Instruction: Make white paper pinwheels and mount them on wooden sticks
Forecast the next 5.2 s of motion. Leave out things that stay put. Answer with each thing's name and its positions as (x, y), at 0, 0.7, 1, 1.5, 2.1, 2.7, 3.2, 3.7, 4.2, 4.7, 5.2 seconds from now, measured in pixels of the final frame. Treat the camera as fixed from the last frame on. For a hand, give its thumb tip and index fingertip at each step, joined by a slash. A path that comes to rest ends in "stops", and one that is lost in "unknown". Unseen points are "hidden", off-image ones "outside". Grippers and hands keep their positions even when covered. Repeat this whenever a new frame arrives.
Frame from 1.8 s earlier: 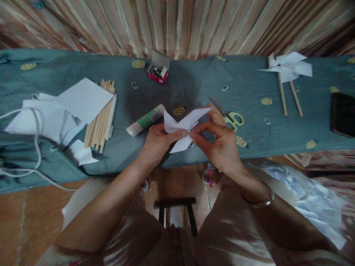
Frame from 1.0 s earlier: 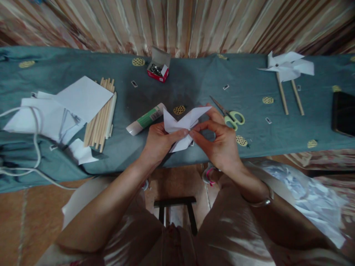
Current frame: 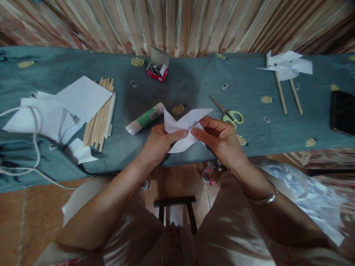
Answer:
white paper pinwheel: (187, 129) (189, 131) (188, 131) (172, 119) (173, 119) (178, 123) (180, 122) (185, 128) (188, 132) stops
metal thumbtack: hidden hidden hidden (200, 134) (194, 138) (198, 137) (201, 138) (197, 137) (192, 135) stops
left hand: (193, 132)/(187, 131) (194, 134)/(188, 133) (193, 134)/(187, 131) (176, 123)/(171, 120) (178, 121)/(172, 120) (182, 126)/(176, 124) (183, 125)/(178, 125) (189, 131)/(184, 130) (194, 134)/(188, 134) (195, 136)/(188, 134) (196, 137)/(188, 134)
right hand: (189, 131)/(193, 133) (189, 132)/(193, 135) (189, 131)/(194, 134) (203, 133)/(201, 134) (197, 139)/(194, 142) (199, 138)/(197, 139) (203, 138)/(200, 143) (199, 139)/(200, 140) (193, 137)/(193, 139) (194, 137)/(194, 140) (193, 139)/(194, 141)

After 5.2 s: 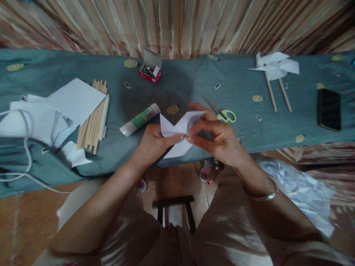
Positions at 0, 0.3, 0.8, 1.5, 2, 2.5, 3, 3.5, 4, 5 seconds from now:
white paper pinwheel: (183, 133) (182, 134) (183, 133) (182, 132) (183, 132) (182, 130) (181, 130) (179, 127) stops
metal thumbtack: (186, 137) (186, 136) (186, 134) (184, 134) (184, 134) (183, 132) (181, 131) (179, 127) stops
left hand: (189, 136)/(182, 134) (188, 137)/(181, 135) (189, 136)/(182, 135) (187, 135)/(181, 133) (186, 134)/(181, 135) (185, 134)/(180, 132) (183, 130)/(178, 130) (182, 127)/(176, 128) (181, 127)/(175, 125) (182, 134)/(176, 131)
right hand: (186, 138)/(188, 141) (186, 138)/(188, 141) (185, 136)/(188, 139) (184, 137)/(185, 128) (184, 137)/(189, 133) (183, 135)/(189, 132) (180, 133)/(185, 131) (178, 128)/(181, 127) (177, 127)/(179, 125) (176, 130)/(176, 123)

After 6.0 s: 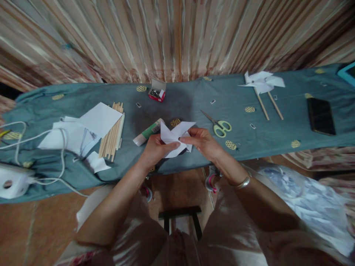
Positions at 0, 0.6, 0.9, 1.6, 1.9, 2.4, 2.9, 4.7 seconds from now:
white paper pinwheel: (178, 138) (173, 139) (167, 138) (162, 136) (166, 132) (171, 130) (171, 133) (186, 154)
wooden stick: hidden hidden hidden hidden hidden hidden (117, 142) (175, 158)
left hand: (181, 144)/(178, 141) (175, 140)/(171, 140) (170, 140)/(167, 139) (165, 137)/(164, 137) (135, 120)/(142, 126) (115, 131)/(120, 132) (119, 129)/(120, 129) (185, 154)/(178, 163)
right hand: (179, 140)/(177, 136) (172, 141)/(172, 137) (167, 141)/(167, 137) (162, 139)/(162, 134) (167, 134)/(167, 129) (171, 132)/(172, 128) (172, 135)/(172, 130) (196, 153)/(192, 151)

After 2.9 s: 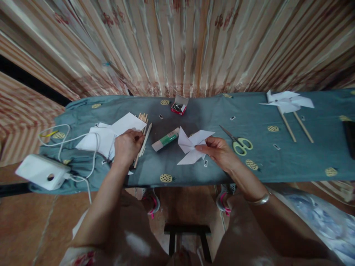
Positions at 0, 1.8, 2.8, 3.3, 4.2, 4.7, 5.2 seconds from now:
white paper pinwheel: (194, 146) (211, 170) (215, 172) (216, 174) (218, 170) (212, 152) (204, 154)
wooden stick: (139, 148) (198, 173) (194, 180) (193, 181) (188, 184) (186, 185) (182, 192)
left hand: (143, 136)/(143, 136) (211, 171)/(199, 177) (207, 172)/(206, 178) (207, 174)/(205, 179) (205, 172)/(203, 177) (203, 169)/(200, 173) (199, 173)/(196, 171)
right hand: (195, 149)/(194, 143) (222, 171)/(219, 169) (235, 174)/(230, 169) (236, 175)/(229, 169) (229, 169)/(227, 168) (217, 154)/(218, 157) (207, 156)/(204, 155)

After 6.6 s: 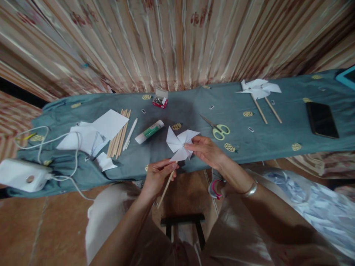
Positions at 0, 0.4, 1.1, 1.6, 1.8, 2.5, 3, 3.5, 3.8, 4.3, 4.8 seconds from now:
white paper pinwheel: (183, 145) (184, 144) (183, 145) (181, 147) (180, 148) (179, 149) (179, 148) (179, 148) (179, 148) (183, 143) (191, 132)
wooden stick: (168, 182) (169, 182) hidden hidden hidden hidden hidden hidden hidden hidden (178, 153)
left hand: (180, 164)/(178, 164) (181, 163)/(179, 163) (183, 153)/(181, 153) (184, 158)/(180, 150) (183, 157)/(179, 152) (188, 158)/(180, 152) (187, 158)/(180, 153) (187, 158)/(180, 155) (188, 157)/(180, 155) (188, 158)/(182, 148) (181, 155)/(179, 155)
right hand: (182, 147)/(184, 144) (182, 147)/(186, 145) (181, 148)/(182, 143) (179, 150)/(183, 147) (178, 151)/(181, 148) (179, 151)/(180, 148) (177, 152)/(179, 148) (177, 152)/(181, 150) (177, 152)/(181, 150) (181, 146)/(184, 142) (191, 133)/(193, 131)

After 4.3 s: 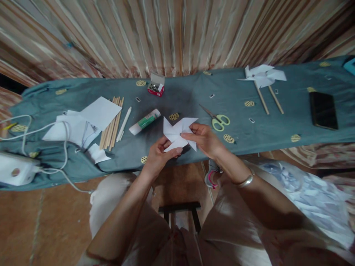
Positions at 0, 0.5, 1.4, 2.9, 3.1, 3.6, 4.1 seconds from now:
white paper pinwheel: (180, 134) (189, 122) (194, 101) (183, 95) (178, 94) (191, 104) (190, 104)
metal thumbtack: hidden hidden (194, 100) (184, 95) (178, 94) (192, 104) (191, 105)
wooden stick: hidden (174, 145) (178, 134) (175, 130) (170, 128) (176, 138) (176, 137)
left hand: (185, 150)/(179, 139) (178, 146)/(176, 146) (186, 127)/(182, 128) (181, 125)/(178, 126) (176, 123)/(173, 124) (184, 133)/(181, 134) (183, 132)/(181, 133)
right hand: (178, 137)/(182, 133) (190, 123)/(191, 121) (206, 96)/(206, 101) (191, 106)/(188, 114) (195, 103)/(192, 116) (206, 96)/(203, 100) (201, 101)/(203, 105)

